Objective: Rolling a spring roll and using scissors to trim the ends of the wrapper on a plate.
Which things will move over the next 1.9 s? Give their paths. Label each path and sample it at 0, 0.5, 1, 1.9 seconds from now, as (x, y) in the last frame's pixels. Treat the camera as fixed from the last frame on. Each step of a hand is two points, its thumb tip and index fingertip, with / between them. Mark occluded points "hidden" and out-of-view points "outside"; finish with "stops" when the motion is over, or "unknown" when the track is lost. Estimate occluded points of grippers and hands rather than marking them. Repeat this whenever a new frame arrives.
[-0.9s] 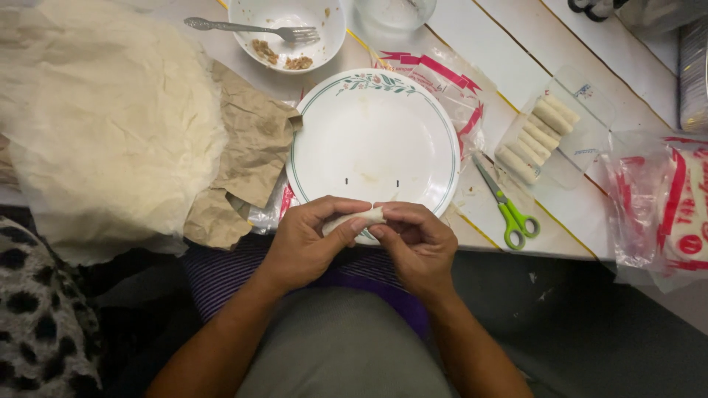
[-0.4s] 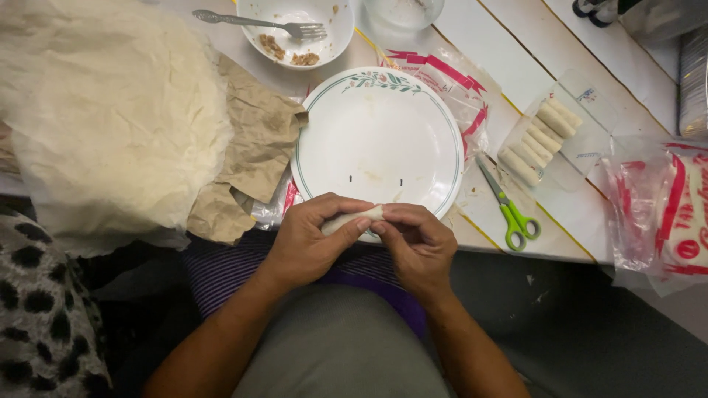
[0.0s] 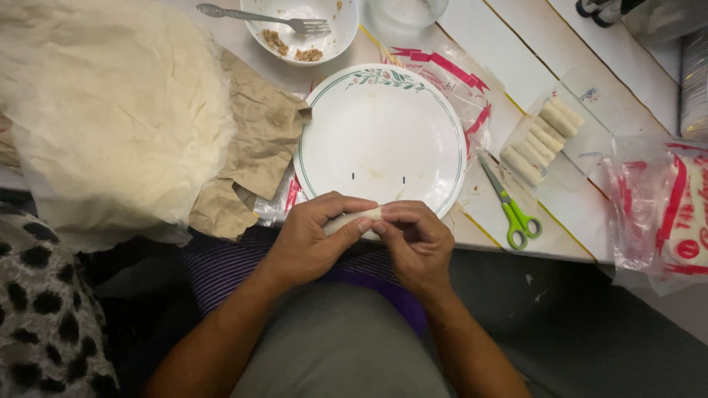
right hand: (377, 221)/(384, 216) (381, 230)/(396, 211) (386, 225)/(394, 207) (372, 230)/(395, 190)

